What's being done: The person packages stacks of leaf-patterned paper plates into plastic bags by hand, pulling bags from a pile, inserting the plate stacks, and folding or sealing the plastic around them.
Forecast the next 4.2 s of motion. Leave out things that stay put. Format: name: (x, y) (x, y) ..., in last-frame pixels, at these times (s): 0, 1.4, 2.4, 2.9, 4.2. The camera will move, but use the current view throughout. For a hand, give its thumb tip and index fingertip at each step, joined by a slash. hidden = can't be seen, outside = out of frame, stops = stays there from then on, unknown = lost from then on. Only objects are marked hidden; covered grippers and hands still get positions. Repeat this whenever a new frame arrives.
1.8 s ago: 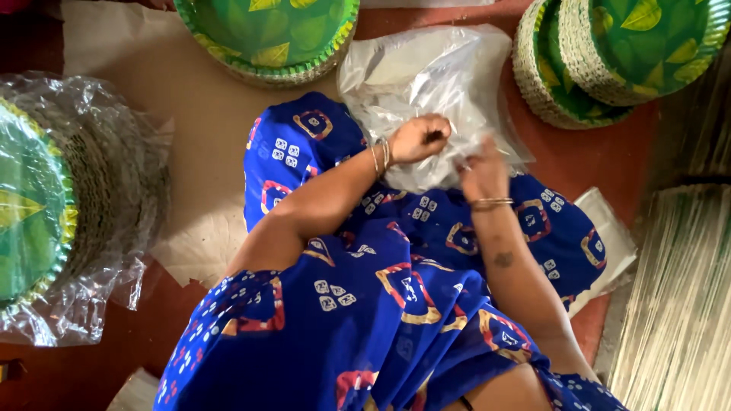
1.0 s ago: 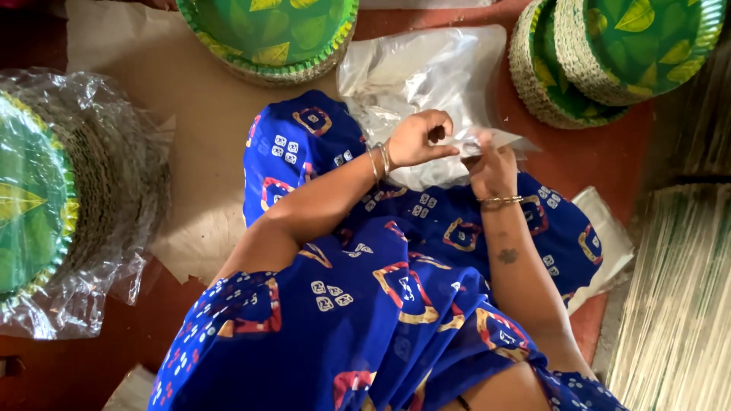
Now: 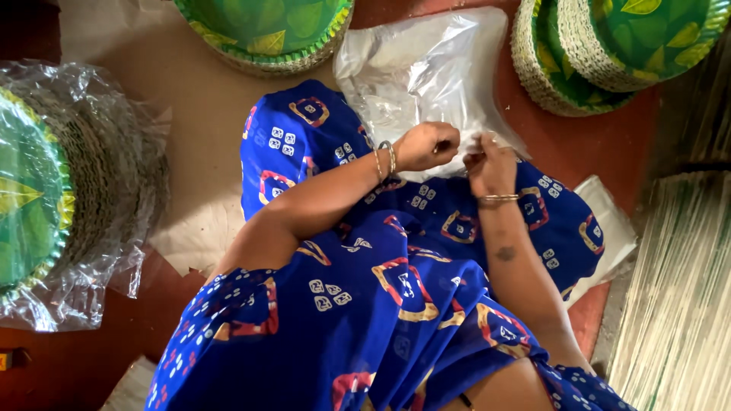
left hand: (455, 153)/(451, 148) (462, 155)/(458, 144) (452, 133)/(445, 130) (451, 137)/(434, 131) (457, 128)/(453, 129)
right hand: (489, 132)/(481, 137) (466, 139)/(461, 140) (494, 122)/(489, 128) (462, 130)/(468, 125) (466, 130)/(469, 125)

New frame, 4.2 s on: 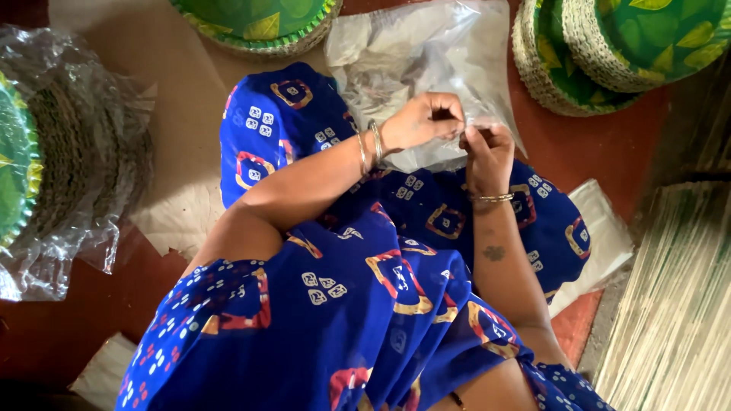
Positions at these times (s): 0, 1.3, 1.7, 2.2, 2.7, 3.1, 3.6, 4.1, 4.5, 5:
left hand: (461, 126)/(457, 127) (473, 153)/(480, 135) (482, 162)/(469, 142) (457, 143)/(456, 132) (465, 168)/(463, 148) (458, 151)/(451, 144) (470, 157)/(466, 148) (469, 155)/(460, 142) (463, 137)/(452, 133) (432, 176)/(430, 133)
right hand: (470, 129)/(473, 124) (506, 129)/(492, 111) (498, 132)/(500, 140) (466, 144)/(468, 131) (470, 144)/(463, 153) (487, 136)/(484, 138) (493, 129)/(482, 143) (480, 136)/(477, 145) (498, 132)/(491, 135) (509, 138)/(499, 132)

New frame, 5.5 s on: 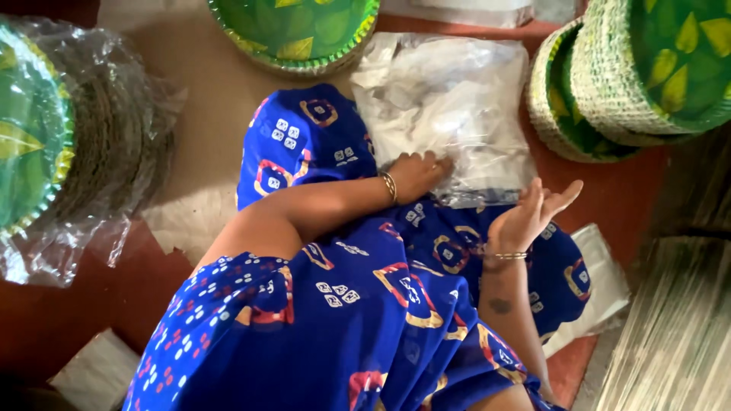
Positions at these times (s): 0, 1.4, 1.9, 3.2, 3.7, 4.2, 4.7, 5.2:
clear packet of plastic bags: (445, 114) (470, 176) (473, 206) outside stops
translucent plastic bag: hidden hidden hidden (499, 94) (511, 100) (523, 105) (535, 111) (424, 229)
left hand: (435, 177)/(449, 160) (430, 244)/(422, 240) (489, 210)/(518, 195) (454, 80)/(502, 63) unknown
right hand: (536, 182)/(579, 179) (493, 247)/(488, 243) (498, 288)/(493, 276) (568, 166)/(573, 160) (523, 141)/(527, 143) (507, 141)/(511, 141) (546, 128)/(541, 124) (570, 210)/(556, 187)

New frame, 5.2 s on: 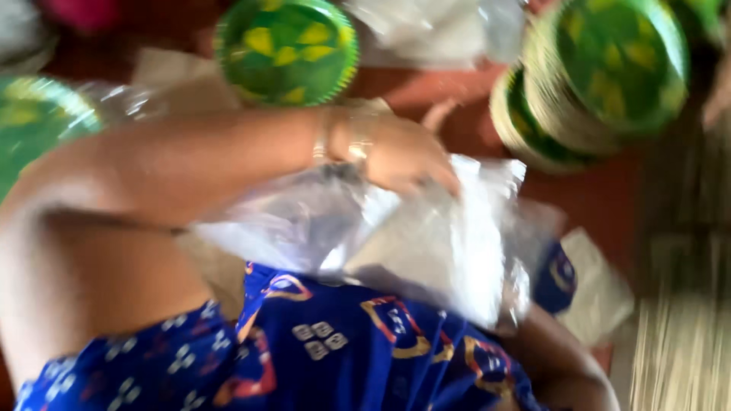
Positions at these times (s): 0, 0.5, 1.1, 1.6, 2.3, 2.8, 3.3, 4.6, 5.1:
translucent plastic bag: (411, 234) (397, 250) (530, 176) (627, 305) outside outside hidden hidden hidden
translucent plastic bag: hidden hidden hidden hidden hidden hidden (560, 284) hidden (592, 160)
left hand: (412, 190)/(459, 196) (376, 241)/(386, 237) (560, 213)/(628, 197) (520, 211)/(558, 175) (461, 200)/(476, 176) (402, 188)/(409, 174) (403, 188)/(407, 175) (439, 210)/(448, 173) unknown
right hand: (528, 189)/(516, 171) (519, 243)/(510, 231) (540, 255)/(595, 212) unknown

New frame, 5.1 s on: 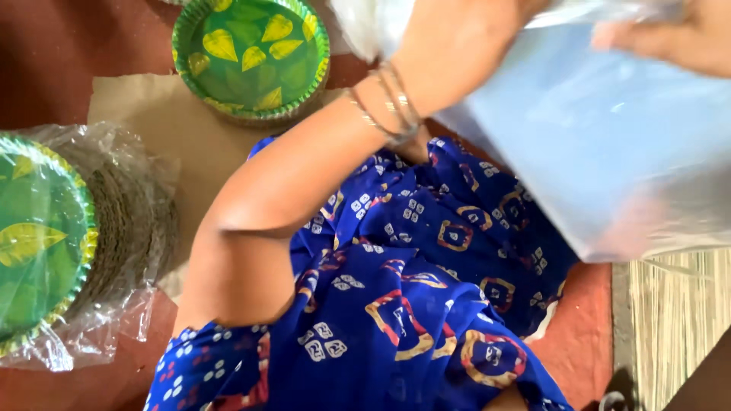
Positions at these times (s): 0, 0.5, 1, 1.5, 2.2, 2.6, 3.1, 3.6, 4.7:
translucent plastic bag: (594, 126) (500, 59) (433, 117) (397, 140) (417, 126) (389, 123) (388, 133) (429, 113) (412, 163)
right hand: (606, 53)/(599, 63) outside (514, 127)/(514, 119) (479, 165)/(483, 162) (506, 116)/(514, 124) (466, 144)/(478, 148) (459, 80)/(470, 90) (413, 77)/(429, 97) (436, 62)/(441, 82)

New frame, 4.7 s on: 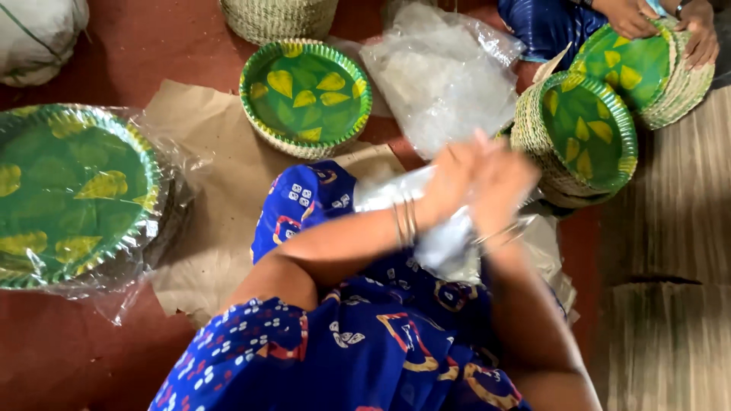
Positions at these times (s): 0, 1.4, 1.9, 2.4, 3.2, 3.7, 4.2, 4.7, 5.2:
translucent plastic bag: (440, 228) (410, 217) (461, 182) (445, 169) (451, 222) (433, 235) (436, 219) (424, 218) (424, 188)
flat white stack of plastic bags: (543, 253) (543, 253) (543, 253) (543, 253) (543, 253) (543, 253) (543, 241) (540, 243) (560, 328)
left hand: (474, 128)/(468, 167) (479, 245)/(493, 184) (449, 191)/(450, 137) (429, 152)/(439, 139) (469, 155)/(471, 180) (474, 214)/(471, 201) (422, 182)/(415, 175) (409, 180)/(401, 166) (414, 128)/(397, 126)
right hand: (478, 155)/(477, 170) (507, 182)/(503, 200) (482, 131)/(513, 163) (494, 141)/(521, 172) (484, 140)/(486, 163) (507, 165)/(517, 180) (537, 261)/(547, 242) (543, 280)/(547, 263) (574, 360)/(579, 350)

